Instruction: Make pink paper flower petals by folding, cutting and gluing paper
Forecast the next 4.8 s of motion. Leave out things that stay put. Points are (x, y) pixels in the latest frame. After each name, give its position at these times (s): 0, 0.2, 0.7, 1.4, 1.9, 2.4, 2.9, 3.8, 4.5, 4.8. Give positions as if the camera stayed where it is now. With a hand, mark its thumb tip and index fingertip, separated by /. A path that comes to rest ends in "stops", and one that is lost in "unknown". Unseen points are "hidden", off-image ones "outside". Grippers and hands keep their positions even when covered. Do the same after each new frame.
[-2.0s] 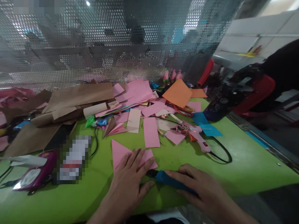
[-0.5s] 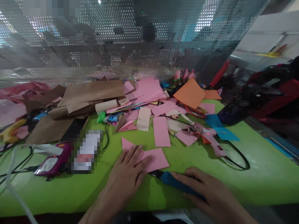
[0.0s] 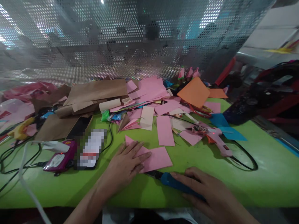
pink folded paper sheet: (144, 156) (144, 156) (142, 157) (142, 157) (147, 159) (148, 163) (145, 160) (149, 147) (143, 154) (143, 153)
blue utility knife: (178, 184) (174, 184) (160, 183) (173, 178) (177, 140) (183, 143) (173, 136) (176, 136) (161, 121) (161, 123)
pink paper strip: hidden hidden hidden hidden (165, 156) (163, 130) (158, 117) (155, 107) stops
left hand: (143, 164)/(152, 153) (144, 165)/(152, 152) (139, 161)/(150, 150) (137, 162)/(147, 145) (138, 164)/(153, 155) (141, 154)/(144, 142) (138, 154)/(137, 154) (142, 139)/(140, 146) (133, 148)/(132, 148) (135, 148)/(135, 149)
right hand: (188, 191)/(173, 175) (182, 191)/(169, 175) (170, 191)/(156, 174) (179, 183)/(166, 167) (170, 148)/(163, 137) (175, 128)/(173, 128) (167, 125)/(164, 118) (170, 120)/(166, 123) (160, 126)/(153, 121) (158, 124)/(153, 117)

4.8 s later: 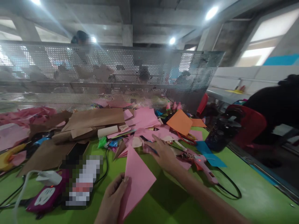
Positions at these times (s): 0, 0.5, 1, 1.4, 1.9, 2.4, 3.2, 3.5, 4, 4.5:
pink folded paper sheet: (137, 182) (143, 175) (145, 182) (146, 188) (148, 196) (147, 196) (142, 186) stops
left hand: (130, 176)/(129, 178) (142, 187)/(130, 165) (132, 186)/(128, 168) (128, 197)/(127, 171) (127, 202)/(139, 190) outside/(143, 202) (126, 195)/(128, 178) (125, 196)/(127, 184) (124, 197)/(127, 198) (126, 193)/(128, 192)
right hand: (150, 151)/(145, 144) (148, 166)/(161, 174) (154, 171)/(166, 179) (161, 187)/(167, 192) (166, 198)/(157, 184) (171, 193)/(158, 191) (155, 178)/(155, 178) (155, 176)/(153, 170) (156, 175)/(153, 172) (156, 177)/(150, 175)

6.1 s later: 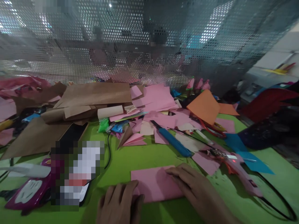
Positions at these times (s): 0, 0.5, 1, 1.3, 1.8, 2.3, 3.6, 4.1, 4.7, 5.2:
pink folded paper sheet: (156, 184) (155, 185) (155, 181) (157, 183) (156, 183) (155, 186) (162, 218) (170, 213) (162, 189) (161, 188)

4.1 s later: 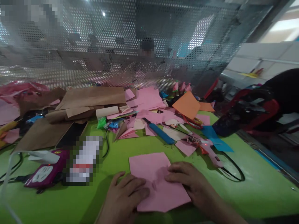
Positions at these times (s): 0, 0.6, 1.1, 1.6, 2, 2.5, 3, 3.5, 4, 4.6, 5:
pink folded paper sheet: (156, 182) (151, 167) (150, 166) (150, 167) (149, 166) (149, 167) (149, 168) (148, 166) (149, 167) (150, 168) (147, 179)
left hand: (138, 196)/(151, 191) (133, 170)/(133, 157) (132, 169)/(136, 165) stops
right hand: (178, 180)/(166, 179) (166, 164)/(166, 163) (164, 164)/(159, 162) (165, 165)/(159, 162) (164, 166)/(158, 161) (164, 164)/(159, 161) (164, 165)/(160, 161) (165, 164)/(161, 158) (163, 210)/(155, 180) (175, 198)/(164, 175) (172, 206)/(157, 184)

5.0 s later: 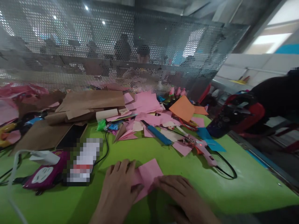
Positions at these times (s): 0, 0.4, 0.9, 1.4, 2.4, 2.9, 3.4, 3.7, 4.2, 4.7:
pink folded paper sheet: (147, 178) (145, 182) (142, 188) (149, 177) (149, 144) (147, 141) (149, 145) (149, 145) (148, 132) (149, 132)
left hand: (136, 181)/(137, 165) (132, 186)/(134, 178) (129, 193)/(131, 183) (135, 182)/(140, 181) (145, 142)/(147, 144) (138, 133)/(139, 132) (136, 131)/(136, 130) (137, 133)/(137, 130) (139, 134)/(140, 132) (143, 140)/(145, 132)
right hand: (170, 204)/(156, 183) (150, 160)/(140, 149) (183, 197)/(178, 199) (159, 172)/(157, 155) (165, 138)/(163, 132) (170, 140)/(168, 142) (169, 138)/(164, 135) (165, 140)/(161, 141) (164, 136)/(165, 140) (168, 135)/(169, 138)

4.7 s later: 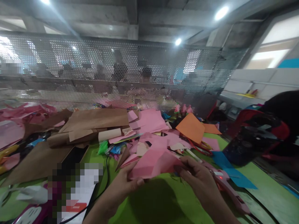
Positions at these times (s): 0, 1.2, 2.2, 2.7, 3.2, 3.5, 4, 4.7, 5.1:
pink folded paper sheet: (154, 162) (161, 174) (164, 191) (167, 188) (172, 187) (172, 188) (173, 188) (172, 192) (167, 192)
left hand: (147, 178)/(149, 162) (157, 180)/(159, 176) (154, 182)/(150, 189) (155, 189)/(156, 198) (154, 190)/(156, 196) (153, 189)/(153, 194) (153, 188)/(152, 190) (154, 191)/(152, 196) (156, 194)/(155, 203)
right hand: (176, 165)/(179, 170) (165, 173)/(163, 168) (164, 175)/(174, 185) (159, 184)/(161, 186) (169, 172)/(171, 176) (174, 168)/(176, 171) (173, 169)/(175, 172) (169, 173)/(171, 176) (158, 185)/(163, 189)

